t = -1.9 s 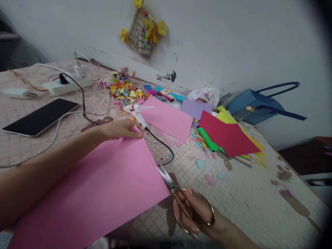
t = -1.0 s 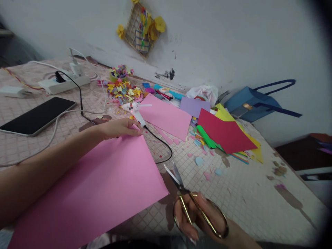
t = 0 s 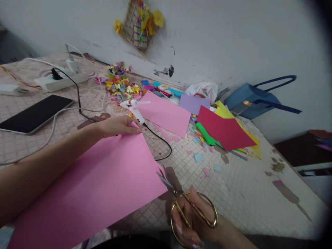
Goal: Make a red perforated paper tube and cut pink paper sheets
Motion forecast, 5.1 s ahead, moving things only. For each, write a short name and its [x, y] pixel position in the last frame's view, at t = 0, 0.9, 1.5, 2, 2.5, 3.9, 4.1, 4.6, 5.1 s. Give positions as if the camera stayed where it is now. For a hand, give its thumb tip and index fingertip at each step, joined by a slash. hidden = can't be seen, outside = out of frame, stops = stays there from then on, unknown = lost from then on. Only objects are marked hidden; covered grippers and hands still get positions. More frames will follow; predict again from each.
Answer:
large pink paper sheet: [96, 188] [96, 190] [96, 191] [97, 190] hidden [96, 194] [95, 194] [92, 198] [90, 198]
gold-handled scissors: [179, 196] [171, 183] [171, 185] [171, 186] [169, 186] [168, 196] [168, 198] [166, 200] [164, 205]
right hand: [191, 182]/[181, 229] [181, 173]/[166, 208] [178, 176]/[162, 210] [178, 176]/[164, 214] [177, 177]/[165, 214] [175, 187]/[159, 225] [175, 189]/[161, 229] [178, 190]/[154, 226] [171, 197]/[156, 237]

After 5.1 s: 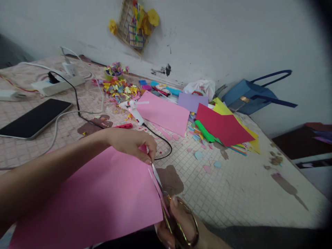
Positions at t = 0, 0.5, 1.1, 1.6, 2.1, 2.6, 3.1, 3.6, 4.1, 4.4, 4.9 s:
large pink paper sheet: [94, 199] [94, 198] [94, 198] [94, 195] [94, 190] [93, 191] [93, 191] [93, 192] [92, 193] stops
left hand: [153, 166]/[151, 167] [152, 165]/[150, 167] [151, 158]/[150, 162] [147, 141]/[150, 142] [139, 138]/[138, 135] [138, 140]/[140, 139] [138, 142]/[139, 141] [139, 144]/[139, 143] [139, 145]/[139, 145] stops

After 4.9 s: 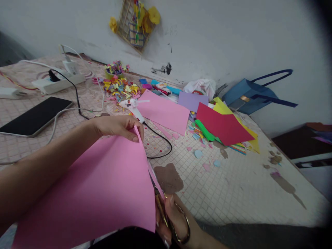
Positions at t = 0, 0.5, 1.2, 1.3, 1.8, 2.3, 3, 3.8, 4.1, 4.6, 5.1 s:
large pink paper sheet: [93, 192] [93, 192] [93, 193] [93, 193] [93, 194] [93, 195] [93, 197] [92, 199] [92, 201] stops
gold-handled scissors: [161, 199] [160, 197] [159, 195] [159, 195] [158, 193] [158, 192] [159, 192] [158, 190] [157, 188] stops
thin pink paper strip: [149, 168] [149, 168] [150, 170] [150, 170] [151, 173] [152, 175] [154, 181] [154, 183] [155, 183] [156, 185] [155, 186]
left hand: [140, 144]/[140, 144] [139, 144]/[139, 144] [140, 145]/[140, 145] [140, 146]/[140, 145] [140, 146]/[140, 146] [140, 147]/[141, 147] [141, 149]/[141, 149] [143, 151]/[142, 151] stops
right hand: [170, 199]/[158, 226] [165, 198]/[154, 222] [166, 195]/[155, 223] [166, 197]/[155, 223] [165, 194]/[153, 219] [165, 193]/[154, 219] [166, 192]/[153, 216] [165, 190]/[151, 212] stops

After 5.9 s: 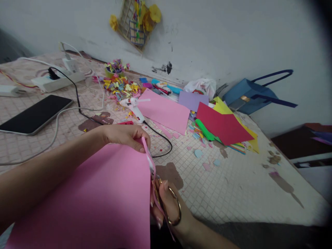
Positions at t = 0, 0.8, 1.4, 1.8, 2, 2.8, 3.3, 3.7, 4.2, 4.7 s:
large pink paper sheet: [93, 203] [93, 205] [93, 206] [93, 207] [93, 207] [98, 205] [101, 192] [106, 187] [111, 184] [113, 187]
gold-handled scissors: [157, 182] [157, 179] [156, 176] [157, 174] [157, 173] [158, 164] [159, 154] [162, 152] [164, 151] [166, 154]
thin pink paper strip: [155, 186] [158, 188] [159, 190] [159, 190] [158, 189] [164, 184] [166, 173] [166, 169] [165, 162] [163, 147]
left hand: [146, 155]/[144, 154] [148, 156]/[145, 155] [149, 157]/[146, 157] [149, 159]/[146, 158] [148, 158]/[147, 158] [150, 155]/[152, 154] [153, 137]/[155, 131] [157, 136]/[155, 134] [156, 132]/[155, 131] [164, 136]/[156, 137]
right hand: [161, 184]/[149, 205] [161, 179]/[149, 200] [160, 177]/[149, 197] [160, 173]/[149, 194] [160, 172]/[150, 195] [163, 158]/[154, 181] [163, 148]/[156, 169] [163, 146]/[159, 167] [162, 148]/[162, 165] [155, 153]/[161, 164]

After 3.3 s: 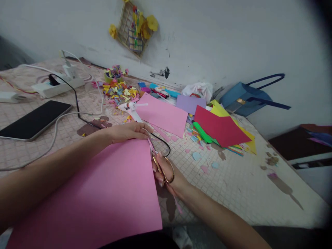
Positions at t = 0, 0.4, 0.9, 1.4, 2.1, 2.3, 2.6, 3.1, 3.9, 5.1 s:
large pink paper sheet: [99, 196] [103, 191] [109, 188] [110, 190] [108, 188] [110, 187] [130, 175] [197, 126] [201, 126] [201, 126]
gold-handled scissors: [157, 158] [159, 156] [161, 155] [163, 157] [161, 155] [160, 156] [174, 148] [235, 130] [181, 128] [181, 132]
thin pink paper strip: [164, 176] [164, 172] [163, 165] [161, 150] [158, 150] [157, 148] [162, 133] [156, 133] [159, 144] [158, 132]
left hand: [150, 140]/[153, 135] [154, 139]/[153, 137] [154, 136]/[152, 134] [162, 140]/[154, 141] [156, 131]/[149, 135] [155, 129]/[149, 134] [149, 120]/[145, 125] [149, 125]/[145, 129] [151, 138]/[145, 143] [137, 125]/[138, 124]
right hand: [160, 152]/[154, 172] [161, 149]/[157, 170] [159, 151]/[160, 169] [152, 157]/[159, 167] [160, 152]/[158, 168] [150, 162]/[153, 168] [168, 156]/[170, 159] [223, 129]/[221, 129] [183, 131]/[183, 130] [176, 140]/[174, 145]

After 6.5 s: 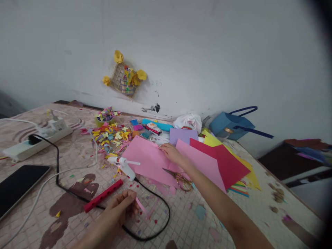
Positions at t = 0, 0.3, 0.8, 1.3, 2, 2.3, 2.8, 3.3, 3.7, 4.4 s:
thin pink paper strip: [142, 207] [142, 207] [144, 211] [156, 207] [151, 219] [143, 221] [144, 225] [144, 224] [146, 222] [147, 222]
white pen: [155, 142] [157, 140] [162, 145] [166, 187] [155, 207] [152, 207] [150, 209] stops
left hand: [138, 193]/[135, 203] [138, 194]/[135, 203] [141, 196]/[137, 205] [156, 198]/[149, 203] [153, 209]/[148, 209] [151, 210]/[146, 209] [153, 215]/[148, 215] stops
right hand: [160, 153]/[158, 148] [158, 146]/[158, 142] [159, 148]/[158, 146] [168, 188]/[165, 192] [151, 212]/[153, 215] [154, 207]/[152, 211] [152, 211]/[148, 204] [155, 210]/[146, 206] [156, 211]/[145, 206] [155, 208]/[147, 204]

